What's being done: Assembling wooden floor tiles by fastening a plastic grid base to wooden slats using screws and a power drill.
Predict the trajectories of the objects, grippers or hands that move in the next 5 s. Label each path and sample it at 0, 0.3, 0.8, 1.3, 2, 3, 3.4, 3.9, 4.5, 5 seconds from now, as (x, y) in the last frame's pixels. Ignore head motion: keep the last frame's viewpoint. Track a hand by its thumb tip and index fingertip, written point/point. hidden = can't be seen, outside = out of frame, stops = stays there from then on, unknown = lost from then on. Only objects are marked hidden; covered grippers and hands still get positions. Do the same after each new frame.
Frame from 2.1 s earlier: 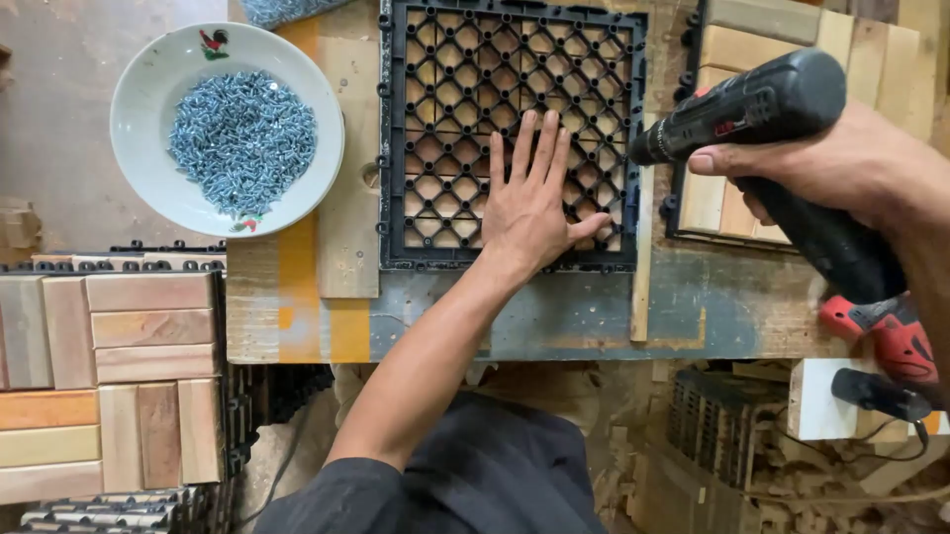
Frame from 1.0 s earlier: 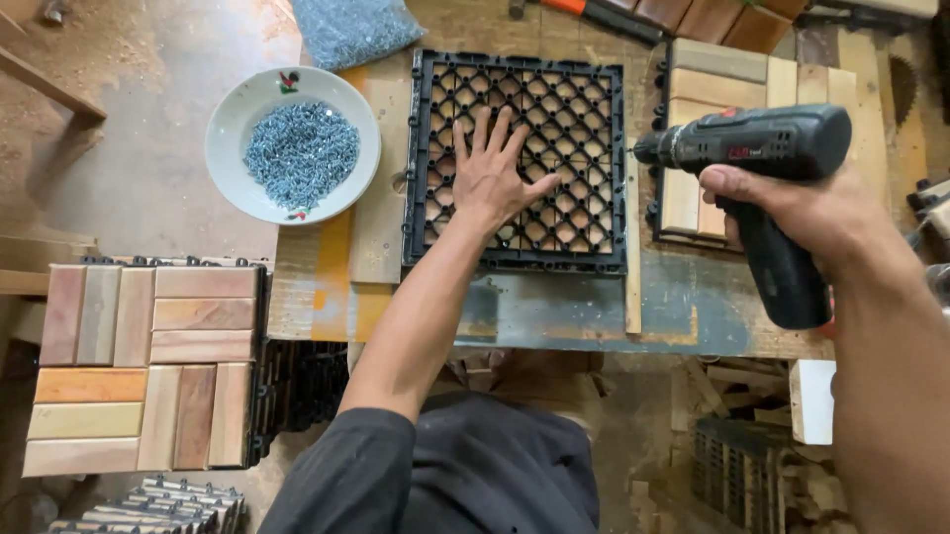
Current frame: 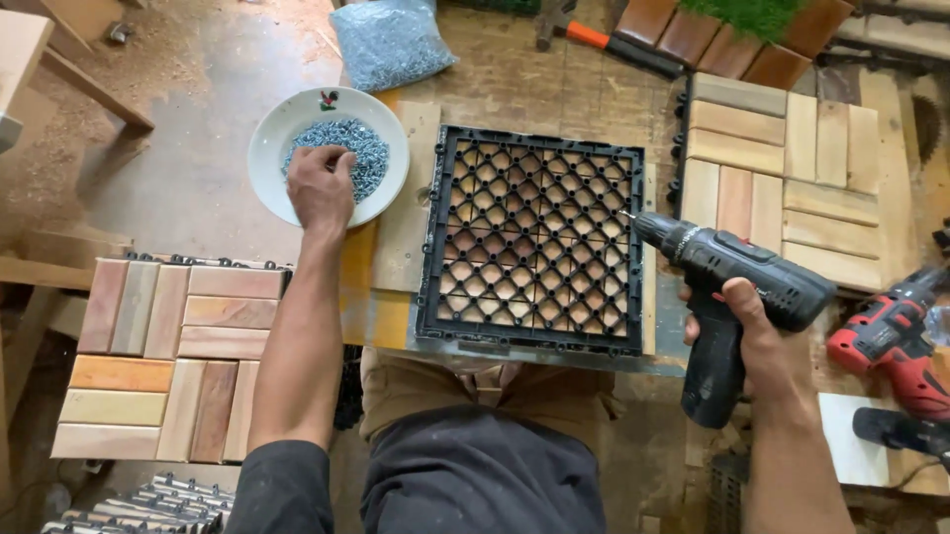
black cordless drill: (727, 286) (719, 294) (735, 308) (755, 317) (731, 226) (719, 199) (707, 205) (781, 248) (750, 312) (753, 310)
small silver screw: hidden hidden hidden hidden hidden hidden (341, 175) (437, 168) (640, 222) (638, 229)
left hand: (350, 154)/(348, 153) (506, 186)/(502, 173) (607, 217)/(616, 227) (617, 229)/(632, 237) (621, 258)/(584, 179) (398, 169)/(378, 147) (355, 167)/(357, 157) (437, 176)/(449, 162) (631, 211)/(634, 221) (633, 212)/(637, 239)
right hand: (732, 279)/(726, 241) (732, 295)/(696, 275) (720, 315)/(713, 280) (723, 344)/(750, 267) (686, 231)/(696, 231) (673, 239)/(699, 239) (679, 240)/(676, 211) (746, 262)/(762, 219) (718, 317)/(738, 261) (713, 331)/(747, 257)

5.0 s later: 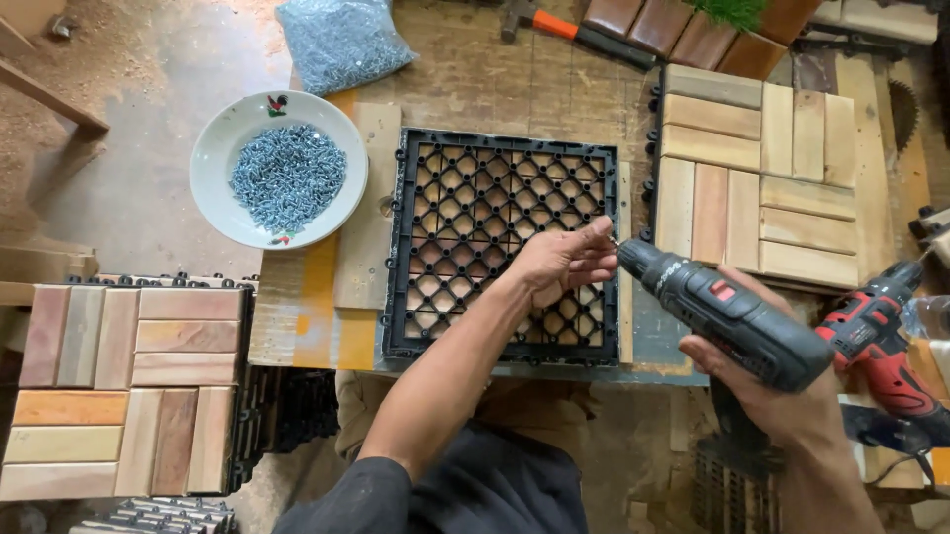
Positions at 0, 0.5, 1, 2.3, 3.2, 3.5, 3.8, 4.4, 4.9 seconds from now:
black cordless drill: (730, 326) (723, 211) (695, 161) (731, 222) (715, 302) (719, 302) (724, 196) (676, 112) (673, 88)
small silver screw: (613, 240) (600, 195) hidden hidden hidden hidden hidden hidden hidden
small silver screw: hidden hidden hidden hidden (608, 205) (606, 220) (605, 158) hidden hidden
left hand: (607, 222)/(613, 247) (603, 233)/(560, 157) (603, 234)/(557, 156) (334, 158)/(327, 156) (597, 189)/(606, 203) (600, 203)/(607, 220) (582, 193)/(530, 128) stops
right hand: (690, 349)/(724, 270) (671, 222)/(685, 212) (640, 195)/(636, 166) (701, 229)/(725, 184) (690, 296)/(677, 276) (689, 329)/(722, 259) (695, 179)/(695, 187) (622, 131)/(623, 109) (622, 131)/(644, 138)

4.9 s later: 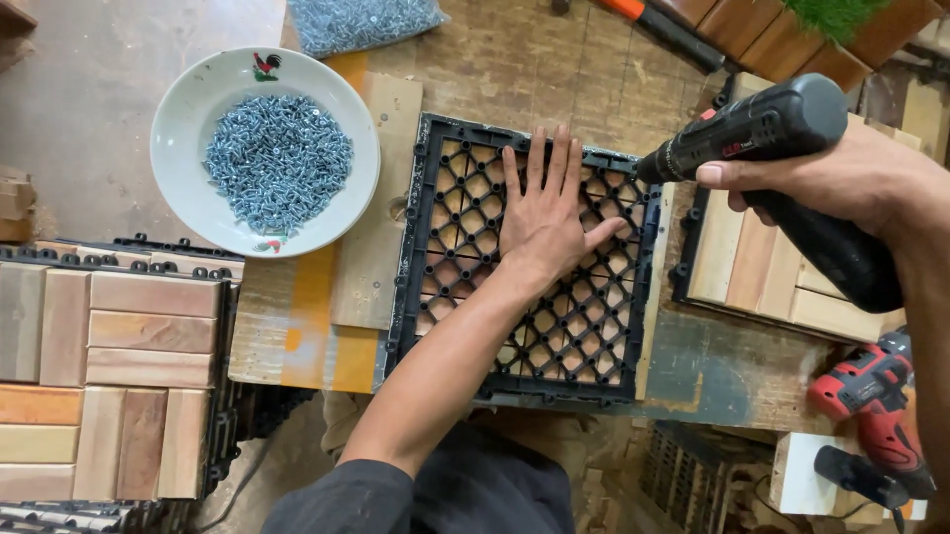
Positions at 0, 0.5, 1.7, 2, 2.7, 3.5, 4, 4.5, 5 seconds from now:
black cordless drill: (772, 141) (766, 149) (650, 320) (642, 335) (632, 385) (696, 307) (682, 183) (663, 126) (663, 173)
small silver screw: hidden hidden hidden hidden (526, 227) (563, 232) (549, 184) hidden hidden
left hand: (627, 223)/(577, 136) (625, 224)/(582, 139) (317, 175)/(303, 174) (313, 179)/(308, 176) (515, 213)/(522, 218) (535, 201)/(524, 175) (565, 218)/(517, 134) (565, 218)/(515, 134) (472, 169)/(454, 131)
right hand: (697, 179)/(719, 189) (707, 186)/(710, 176) (618, 335)/(630, 286) (598, 334)/(605, 326) (616, 399)/(580, 359) (659, 332)/(678, 252) (626, 192)/(646, 140) (608, 180)/(624, 176) (610, 219)/(611, 140)

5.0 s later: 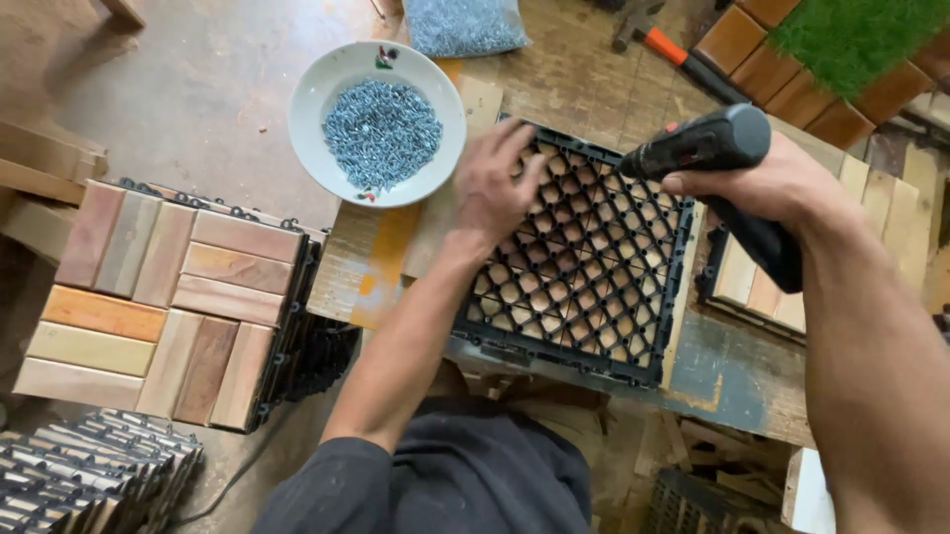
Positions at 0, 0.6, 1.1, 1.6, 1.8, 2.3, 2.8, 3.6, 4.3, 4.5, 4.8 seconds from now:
black cordless drill: (712, 156) (656, 276) (657, 304) (707, 229) (714, 179) (692, 128) (673, 117) (686, 219) (611, 265) (613, 281) (623, 285)
small silver screw: hidden hidden (554, 198) (594, 178) (593, 161) hidden hidden hidden hidden hidden hidden
small silver screw: hidden hidden hidden hidden hidden hidden hidden hidden hidden (496, 174) (524, 185)
left hand: (544, 156)/(533, 124) (430, 141)/(429, 136) (539, 189)/(545, 193) (567, 172)/(558, 145) (601, 204)/(556, 124) (599, 204)/(555, 124) (599, 205)/(554, 124) (405, 146)/(393, 145) (420, 138)/(414, 124) (470, 152)/(479, 167) (511, 161)/(519, 180)
right hand: (667, 187)/(669, 133) (628, 292)/(645, 239) (627, 297)/(608, 291) (673, 236)/(696, 190) (674, 182)/(692, 175) (635, 156)/(633, 120) (633, 165)/(631, 141) (657, 227)/(687, 167) (586, 281)/(599, 249) (538, 299)/(565, 290) (555, 298)/(590, 257)

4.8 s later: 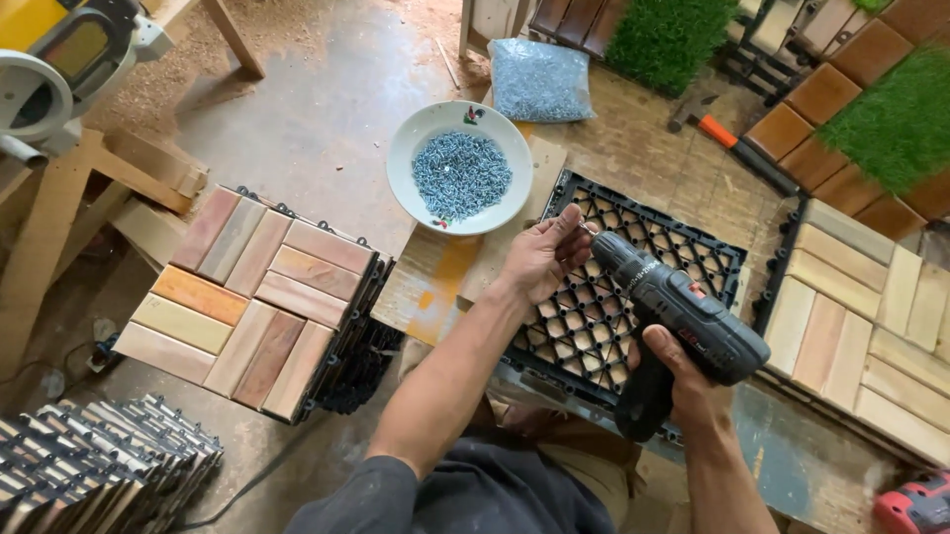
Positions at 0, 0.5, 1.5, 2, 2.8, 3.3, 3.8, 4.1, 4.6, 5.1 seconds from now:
black cordless drill: (675, 316) (738, 250) (716, 160) (716, 165) (716, 231) (625, 268) (642, 299) (655, 313) (682, 314) (669, 194)
small silver screw: (585, 227) (624, 208) hidden hidden hidden hidden hidden hidden hidden hidden
small silver screw: hidden hidden hidden hidden hidden hidden (549, 213) (558, 231) (578, 254) (567, 190)
left hand: (576, 204)/(580, 222) (625, 233)/(599, 182) (636, 255)/(594, 184) (637, 255)/(594, 183) (482, 182)/(477, 183) (495, 177)/(493, 170) (537, 210)/(542, 205) (546, 233)/(555, 224) (578, 246)/(590, 262) (604, 253)/(552, 207)
right hand: (609, 321)/(645, 288) (706, 253)/(723, 222) (662, 183)/(666, 155) (667, 192)/(679, 178) (669, 227)/(698, 230) (595, 266)/(609, 275) (599, 299)/(616, 300) (630, 330)/(636, 305) (656, 355)/(680, 275) (626, 198)/(639, 165)

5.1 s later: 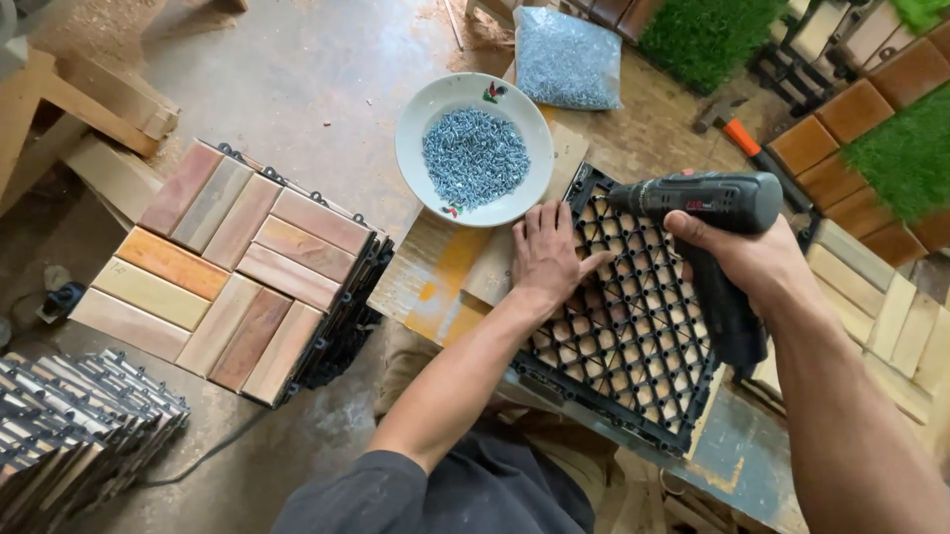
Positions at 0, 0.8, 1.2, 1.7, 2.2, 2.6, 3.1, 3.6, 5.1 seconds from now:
black cordless drill: (710, 215) (679, 169) (689, 204) (780, 267) (711, 314) (690, 320) (674, 334) (721, 291) (683, 177)
black plastic grid on wooden slats: (631, 307) (631, 307) (619, 304) (641, 269) (651, 266) stops
small silver screw: hidden hidden hidden hidden hidden hidden (575, 215) (602, 233) hidden
left hand: (616, 258)/(566, 203) (614, 296)/(596, 231) (607, 429)/(648, 357) (637, 386)/(671, 307) (496, 177)/(494, 175) (497, 157)/(502, 147) (559, 213)/(571, 211) (594, 250)/(585, 237) (608, 281)/(572, 222)
right hand: (664, 216)/(678, 178) (638, 206)/(634, 166) (648, 238)/(660, 188) (730, 270)/(767, 219) (668, 284)/(684, 301) (648, 306)/(660, 312) (615, 342)/(628, 329) (685, 302)/(703, 262) (635, 211)/(630, 184)

